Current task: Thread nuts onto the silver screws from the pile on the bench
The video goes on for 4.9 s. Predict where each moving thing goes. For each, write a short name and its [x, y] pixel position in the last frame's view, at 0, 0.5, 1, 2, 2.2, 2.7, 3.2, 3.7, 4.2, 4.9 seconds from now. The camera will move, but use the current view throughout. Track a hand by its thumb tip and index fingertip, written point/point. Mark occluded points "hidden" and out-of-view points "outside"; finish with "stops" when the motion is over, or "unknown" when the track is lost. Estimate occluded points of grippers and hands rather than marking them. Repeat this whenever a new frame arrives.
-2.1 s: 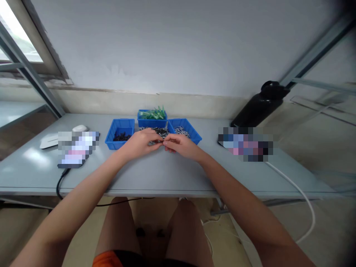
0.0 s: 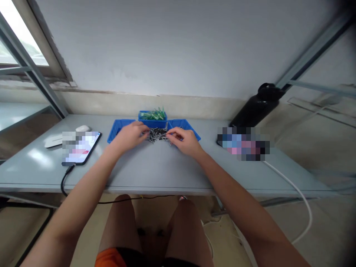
left hand: [146, 133]/[148, 132] [146, 140]/[147, 144] [159, 141]/[162, 139] [161, 135]/[162, 134] stops

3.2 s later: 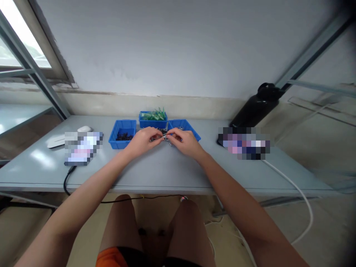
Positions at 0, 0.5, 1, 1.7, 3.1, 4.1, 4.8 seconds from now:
silver screw: [165, 136] [165, 134] [166, 134] [164, 135] [178, 125] hidden hidden
left hand: [163, 138]/[162, 137] [162, 136]/[163, 135] [162, 136]/[162, 136] [161, 136]/[161, 135] [157, 138]/[160, 137] [154, 144]/[157, 147] [164, 136]/[167, 132]
right hand: [167, 136]/[166, 138] [167, 137]/[165, 138] [169, 135]/[166, 136] [166, 137]/[165, 138] [181, 125]/[180, 127] [179, 127]/[178, 129] [167, 137]/[164, 139]

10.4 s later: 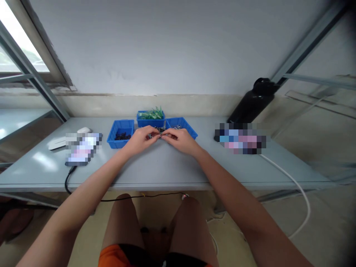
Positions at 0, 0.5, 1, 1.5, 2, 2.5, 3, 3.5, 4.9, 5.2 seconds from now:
silver screw: [161, 134] [161, 134] [161, 133] [161, 132] [161, 130] [163, 133] [160, 134] [162, 132] [182, 122] hidden
left hand: [158, 136]/[160, 136] [157, 138]/[158, 137] [157, 134]/[156, 134] [156, 132]/[156, 132] [155, 132]/[157, 132] [156, 137]/[157, 139] [156, 132]/[156, 132] [155, 132]/[156, 133] [158, 144]/[160, 142] [155, 147]/[157, 141]
right hand: [162, 137]/[161, 138] [163, 135]/[162, 137] [165, 135]/[163, 136] [165, 135]/[164, 137] [167, 132]/[166, 134] [167, 133]/[166, 135] [165, 137]/[164, 139] [168, 134]/[167, 136] [183, 120]/[182, 124] [181, 121]/[181, 125]

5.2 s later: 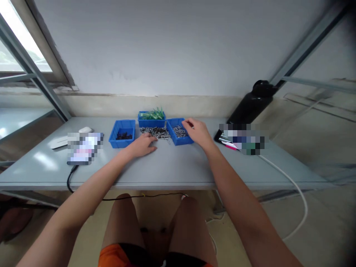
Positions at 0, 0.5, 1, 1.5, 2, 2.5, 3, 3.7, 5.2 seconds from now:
left hand: [156, 147]/[158, 141] [154, 143]/[155, 142] [150, 142]/[155, 145] [149, 140]/[156, 140] [152, 133]/[157, 134] [154, 132]/[158, 134] [155, 133]/[159, 135] [156, 130]/[156, 132] [159, 133]/[158, 133]
right hand: [182, 121]/[182, 125] [182, 120]/[181, 123] [177, 126]/[175, 127] [172, 131]/[170, 132] [159, 147]/[156, 149] [158, 146]/[153, 140] [162, 134]/[159, 133] [167, 130]/[164, 133] [163, 131]/[162, 132]

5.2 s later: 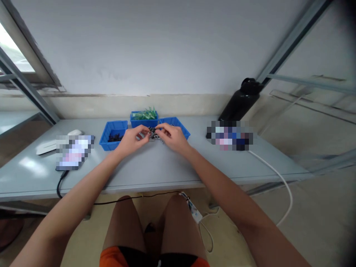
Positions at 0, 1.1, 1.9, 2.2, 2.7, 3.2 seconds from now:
right hand: [155, 131]/[154, 132] [152, 131]/[152, 136] [152, 135]/[154, 141] [153, 133]/[152, 134] stops

